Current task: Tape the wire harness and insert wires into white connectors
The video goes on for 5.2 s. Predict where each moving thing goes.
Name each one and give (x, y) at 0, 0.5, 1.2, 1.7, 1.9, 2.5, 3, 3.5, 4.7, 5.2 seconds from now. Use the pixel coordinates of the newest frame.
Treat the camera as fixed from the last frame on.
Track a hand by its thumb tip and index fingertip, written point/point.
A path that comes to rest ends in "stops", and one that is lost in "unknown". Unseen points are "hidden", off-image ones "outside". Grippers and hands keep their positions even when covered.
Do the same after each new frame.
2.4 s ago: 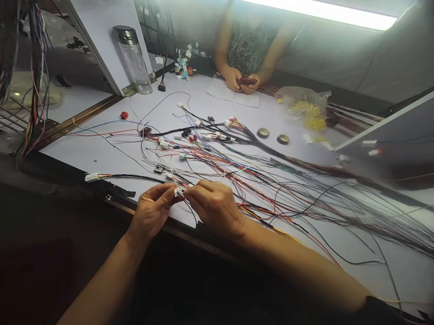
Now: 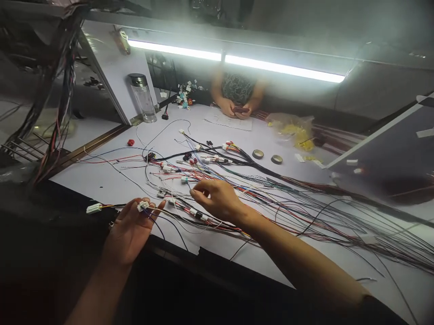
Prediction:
small white connector with wires: (143, 207) (132, 210) (147, 218) (157, 220) (157, 220) (157, 216) (163, 217) (169, 216) (171, 212) (172, 212)
white wire: (197, 200) (188, 227) (200, 246) (208, 252) (209, 252) (208, 250) (206, 252) (207, 255) (208, 254) (213, 255)
left hand: (137, 204)/(137, 203) (125, 209)/(127, 204) (141, 213)/(143, 204) (152, 216)/(154, 208) (153, 215)/(155, 208) (154, 215)/(156, 207) (158, 215)/(159, 210) (165, 215)/(164, 211) (169, 211)/(168, 207) (168, 211)/(168, 208)
right hand: (194, 193)/(195, 197) (175, 183)/(176, 185) (165, 203)/(165, 209) (170, 209)/(168, 212) (171, 211)/(167, 212) (176, 212)/(175, 215) (175, 216)/(174, 219) (176, 215)/(177, 215) (178, 211)/(181, 218) (179, 215)/(180, 212)

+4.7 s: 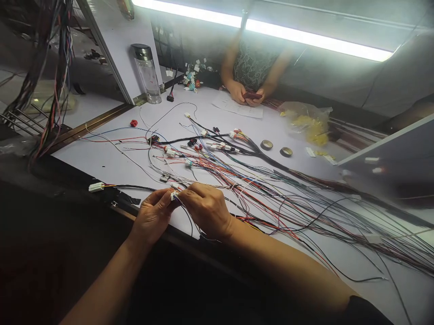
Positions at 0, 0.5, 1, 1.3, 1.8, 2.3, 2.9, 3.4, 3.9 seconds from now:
small white connector with wires: (174, 195) (174, 196) (174, 194) (175, 194) (174, 197) (179, 203) (176, 196) (172, 174) (153, 163)
white wire: (210, 239) (215, 241) (211, 240) (213, 241) (212, 241) (239, 214) (241, 217) (239, 212) (242, 209)
left hand: (171, 194)/(171, 191) (171, 194)/(171, 191) (171, 194)/(171, 190) (171, 194)/(171, 190) (170, 196)/(169, 191) (176, 203)/(175, 198) (173, 195)/(171, 188) (175, 173)/(183, 186) (155, 160)/(157, 166)
right hand: (181, 195)/(184, 202) (182, 199)/(183, 196) (181, 194)/(185, 201) (182, 195)/(183, 199) (194, 208)/(192, 215) (189, 205)/(190, 216) (184, 207)/(181, 223) (188, 202)/(185, 218) (206, 213)/(208, 220)

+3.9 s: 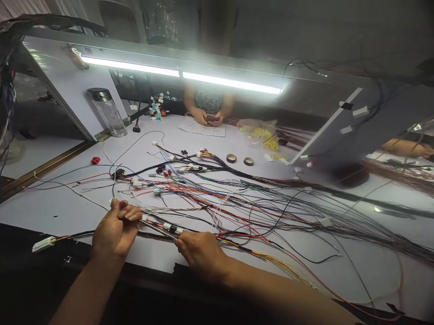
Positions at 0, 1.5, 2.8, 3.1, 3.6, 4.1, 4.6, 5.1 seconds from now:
small white connector with wires: (115, 203) (124, 190) (125, 189) (112, 193) (77, 221) (109, 219) stops
white wire: (214, 227) (192, 242) (190, 243) (190, 240) (204, 229) (197, 242) (192, 252) (190, 253)
left hand: (118, 200)/(119, 205) (133, 193)/(138, 186) (132, 193)/(139, 184) (121, 195)/(127, 187) (92, 219)/(94, 213) (124, 217)/(122, 211) (122, 216)/(125, 213) (124, 216)/(126, 212)
right hand: (177, 243)/(182, 250) (187, 168)/(187, 168) (188, 170)/(187, 171) (188, 168)/(188, 167) (146, 270)/(152, 235) (176, 251)/(185, 245) (193, 199)/(194, 198) (193, 199)/(195, 199)

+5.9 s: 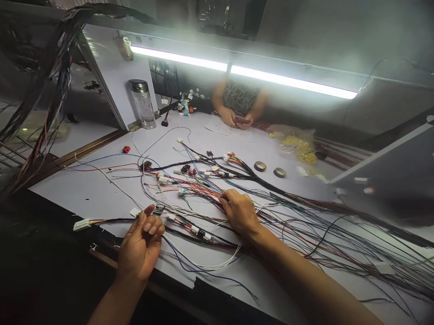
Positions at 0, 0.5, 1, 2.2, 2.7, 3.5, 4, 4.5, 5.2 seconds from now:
small white connector with wires: (136, 212) (137, 211) (188, 202) stops
white wire: (216, 269) (215, 270) (238, 294) (239, 298) (242, 298) (241, 296) (237, 293) (241, 296) (241, 297)
left hand: (149, 212)/(153, 207) (152, 210)/(155, 207) (197, 205)/(203, 210) stops
right hand: (223, 199)/(222, 200) (210, 206)/(211, 207) (208, 200)/(209, 205) (208, 192)/(208, 193) (211, 190)/(213, 192) (227, 199)/(227, 198) (235, 197)/(235, 199) (227, 196)/(228, 197) (233, 188)/(232, 190)

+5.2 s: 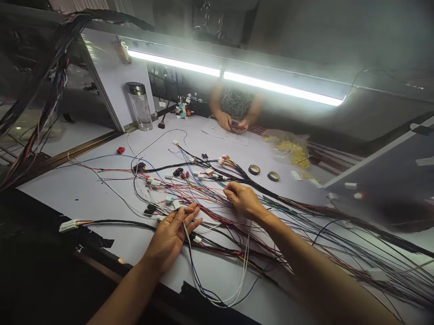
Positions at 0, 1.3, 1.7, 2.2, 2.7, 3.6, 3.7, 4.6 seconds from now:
small white connector with wires: (177, 205) (176, 205) (176, 205) (177, 203) (211, 190) (156, 160) (157, 165) (180, 247)
white wire: (227, 302) (226, 303) (227, 303) (224, 303) (239, 300) (211, 257) (206, 259) outside
thin red wire: hidden hidden (221, 195) (252, 176) (250, 180) (229, 199) (232, 199) (226, 193)
left hand: (184, 208)/(191, 212) (185, 208)/(191, 212) (185, 208)/(192, 212) (186, 208)/(193, 209) (215, 194)/(226, 196) (165, 163)/(175, 166) (164, 170)/(175, 172) (193, 252)/(206, 252)
right hand: (226, 191)/(225, 193) (211, 195)/(208, 195) (210, 191)/(212, 193) (243, 166)/(245, 172) (244, 177)/(244, 175) (229, 203)/(226, 206) (232, 204)/(230, 206) (161, 198)/(159, 200)

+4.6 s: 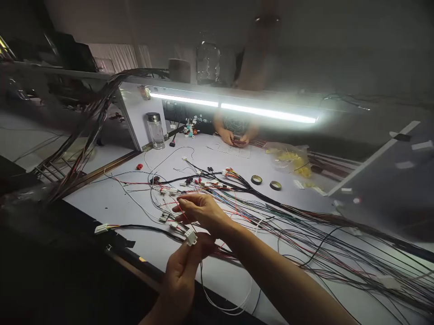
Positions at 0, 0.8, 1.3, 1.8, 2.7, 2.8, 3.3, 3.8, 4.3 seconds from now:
small white connector with wires: (191, 237) (155, 225) (155, 229) (154, 230) (146, 224) (148, 224) (156, 222) (156, 221) (153, 223)
white wire: (231, 311) (218, 289) (215, 286) (215, 285) (216, 285) (218, 287) (221, 297) (221, 295) (211, 295)
thin red wire: (227, 197) (236, 219) (235, 225) (233, 227) (233, 226) (233, 226) (233, 226) (235, 224) (203, 191)
left hand: (201, 241)/(212, 243) (169, 228)/(172, 226) (161, 228)/(165, 226) (165, 228)/(168, 229) (142, 221)/(150, 219) (143, 223)/(152, 216) (153, 222)/(158, 218) (151, 219)/(153, 220) (152, 213)/(152, 222)
right hand: (176, 200)/(174, 203) (176, 232)/(175, 239) (177, 229)/(176, 237) (176, 231)/(177, 243) (174, 232)/(174, 235) (174, 233)/(174, 236) (176, 230)/(174, 234) (175, 230)/(174, 234) (213, 208)/(211, 211)

